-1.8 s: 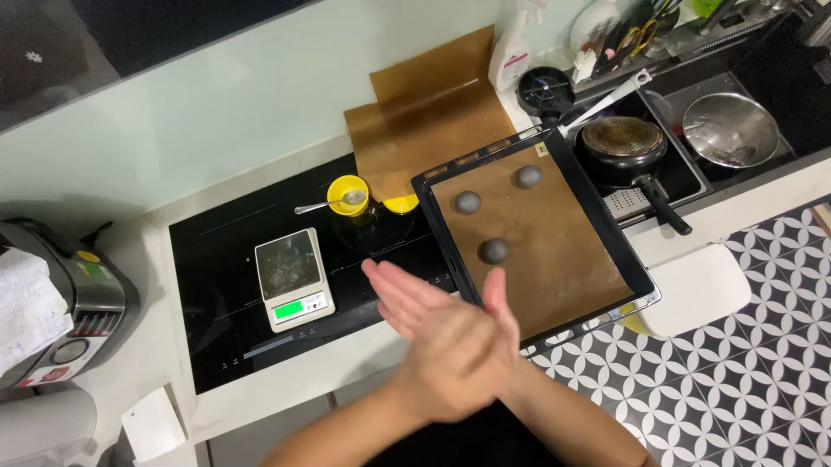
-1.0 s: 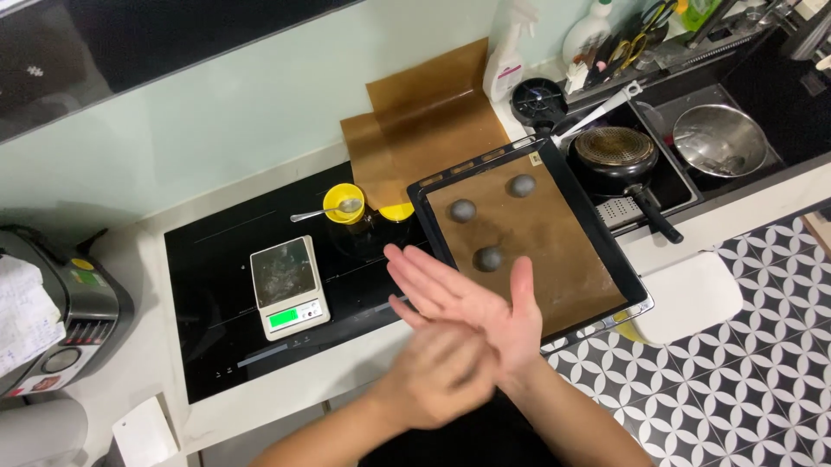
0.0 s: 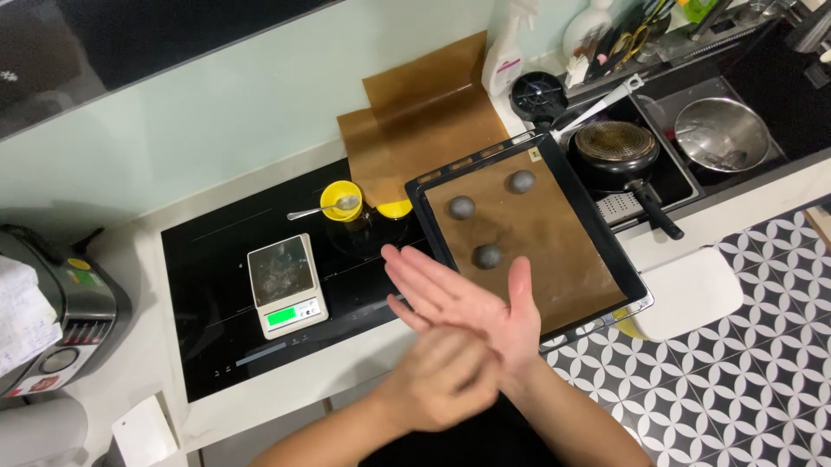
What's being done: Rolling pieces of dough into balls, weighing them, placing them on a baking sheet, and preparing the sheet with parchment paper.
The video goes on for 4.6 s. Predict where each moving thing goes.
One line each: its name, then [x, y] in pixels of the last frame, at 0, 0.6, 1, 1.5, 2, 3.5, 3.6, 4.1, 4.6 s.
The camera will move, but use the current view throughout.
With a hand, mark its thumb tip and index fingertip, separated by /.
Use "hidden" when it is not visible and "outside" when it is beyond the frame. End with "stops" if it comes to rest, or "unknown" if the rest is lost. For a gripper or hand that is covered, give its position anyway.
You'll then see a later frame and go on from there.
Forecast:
gray dough ball: [461, 357] [474, 379] [457, 357] [465, 353] [459, 363] hidden hidden hidden [445, 353]
left hand: [489, 386]/[486, 372] [496, 371]/[498, 365] [486, 373]/[483, 353] [494, 355]/[493, 334] [483, 370]/[481, 359] [509, 373]/[506, 354] [496, 386]/[500, 363] [497, 375]/[497, 348] [473, 355]/[470, 341]
right hand: [533, 253]/[403, 253] [522, 252]/[395, 254] [525, 256]/[402, 258] [506, 259]/[381, 264] [516, 255]/[395, 262] [510, 268]/[393, 276] [527, 255]/[408, 260] [500, 269]/[381, 274] [511, 265]/[395, 271]

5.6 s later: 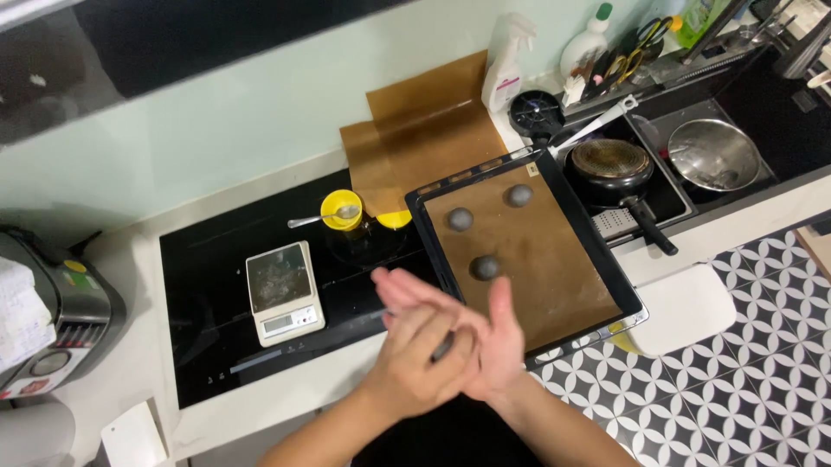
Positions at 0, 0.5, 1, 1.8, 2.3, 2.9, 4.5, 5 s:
gray dough ball: [441, 345] [471, 385] [451, 346] [474, 382] [459, 342] [474, 335] [565, 233] [548, 235]
left hand: [471, 353]/[467, 333] [496, 393]/[496, 375] [481, 359]/[472, 341] [497, 384]/[496, 365] [490, 355]/[482, 335] [498, 376]/[480, 295] [526, 256]/[510, 231] [417, 344]/[413, 340]
right hand: [512, 272]/[395, 274] [515, 260]/[394, 264] [495, 273]/[380, 278] [521, 262]/[400, 267] [502, 270]/[384, 275] [521, 253]/[422, 258] outside [537, 240]/[556, 216]

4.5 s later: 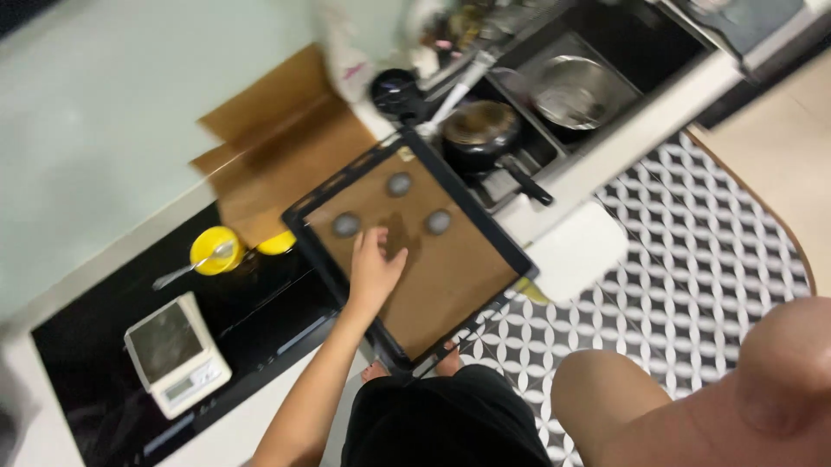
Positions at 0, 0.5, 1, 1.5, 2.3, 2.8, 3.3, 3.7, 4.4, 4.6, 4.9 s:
gray dough ball: [438, 222] [422, 227] [424, 233] [418, 230] hidden hidden hidden hidden hidden hidden [124, 378]
gray dough portion: hidden hidden hidden hidden hidden outside outside [49, 388] [55, 398] stops
left hand: [404, 253]/[384, 232] [313, 370]/[310, 366] [381, 359]/[381, 336] [382, 360]/[381, 333] outside outside outside outside outside outside outside
right hand: [583, 367]/[644, 327] [414, 234]/[426, 206] [421, 241]/[420, 220] [417, 239]/[414, 219] [272, 309]/[264, 299] outside outside [132, 362]/[106, 327] outside outside outside

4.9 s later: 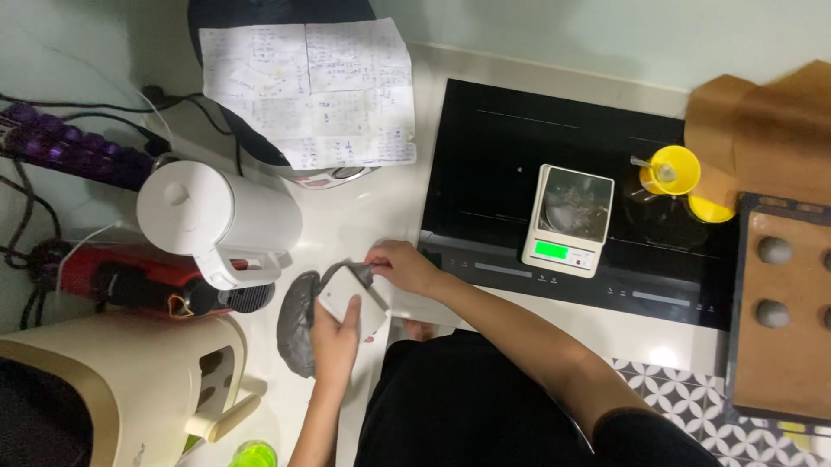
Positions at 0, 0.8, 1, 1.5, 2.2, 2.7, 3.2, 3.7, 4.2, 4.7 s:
white dough scraper: [352, 300] [386, 310] [378, 318] [365, 263] [358, 295] [374, 275] [356, 318] [368, 270] [344, 292] [347, 291]
flat gray dough scrap: [348, 272] [354, 277] [354, 277] [341, 277] [361, 271] [342, 276] [347, 280] [341, 288] [367, 284] [378, 290]
left hand: [353, 297]/[339, 290] [385, 309]/[375, 293] [380, 316]/[370, 306] [372, 268]/[353, 261] [358, 293]/[349, 288] [377, 285]/[364, 278] [360, 311]/[344, 295] [375, 281]/[359, 275] [346, 290]/[332, 282] [346, 301]/[309, 294]
right hand: [373, 273]/[369, 265] [567, 212]/[576, 192] [545, 217]/[575, 183] [380, 267]/[372, 259] [379, 273]/[377, 265] [383, 271]/[380, 264] [537, 223]/[551, 205] [385, 278]/[378, 268] [379, 282]/[368, 273] [540, 232]/[556, 200]

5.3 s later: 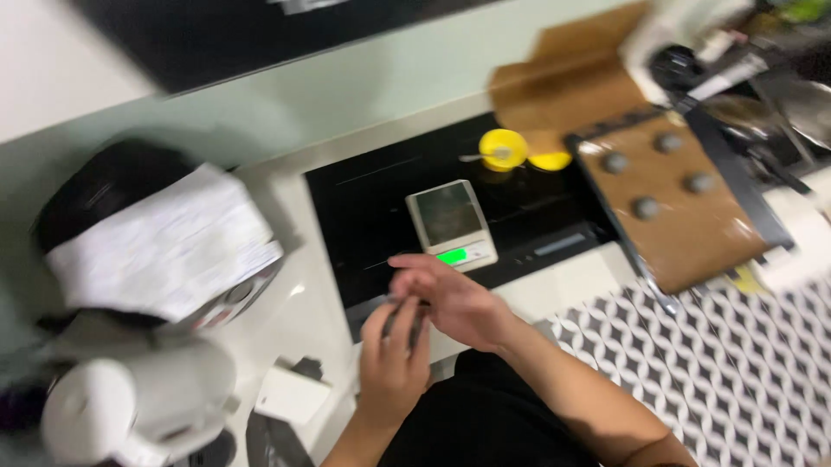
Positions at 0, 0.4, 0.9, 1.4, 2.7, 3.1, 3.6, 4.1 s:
gray dough portion: [404, 319] [531, 312] [706, 302] hidden outside outside hidden hidden
left hand: [435, 327]/[417, 299] [532, 371]/[524, 345] [649, 306]/[643, 276] [764, 299]/[777, 283] [733, 299]/[734, 277] [735, 286]/[742, 270] [750, 310]/[761, 295] [747, 292]/[753, 281]
right hand: [441, 308]/[400, 258] [552, 263]/[439, 278] [679, 246]/[557, 264] [810, 180]/[693, 188] [776, 190]/[644, 209] [787, 197]/[647, 209] [776, 196]/[661, 202] [781, 202]/[658, 213]

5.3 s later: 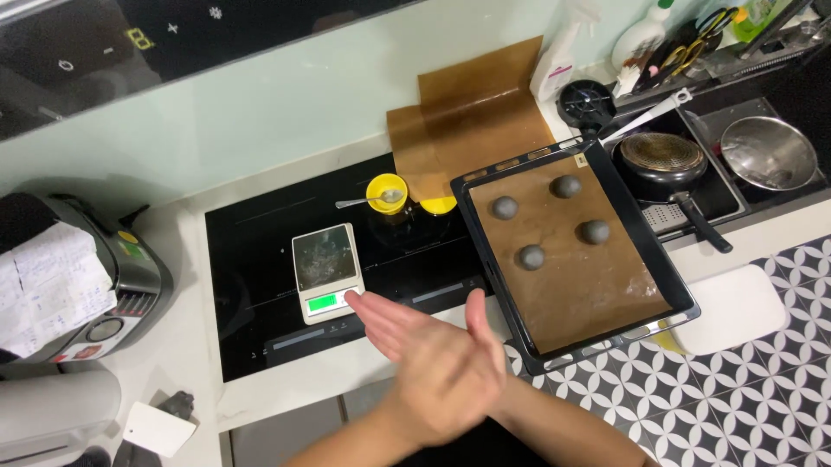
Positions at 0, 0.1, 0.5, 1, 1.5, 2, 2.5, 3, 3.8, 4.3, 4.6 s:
gray dough portion: hidden [463, 401] [434, 356] [466, 392] [440, 354] [444, 375] [477, 396] [503, 353] [584, 398] [585, 395] [582, 389]
left hand: [485, 375]/[476, 361] [489, 385]/[483, 376] [480, 371]/[468, 351] [491, 387]/[482, 370] [478, 377]/[468, 353] [483, 385]/[476, 370] [495, 379]/[488, 370] [562, 336]/[476, 302] [584, 405]/[597, 383] [604, 401]/[600, 374] [603, 395]/[600, 374]
right hand: [495, 281]/[372, 293] [505, 273]/[379, 285] [505, 273]/[385, 284] [503, 267]/[383, 277] [491, 283]/[375, 290] [500, 276]/[383, 286] [507, 287]/[386, 289] [598, 307]/[468, 285] [681, 311]/[544, 272] [637, 290]/[504, 272] [629, 281]/[494, 268]

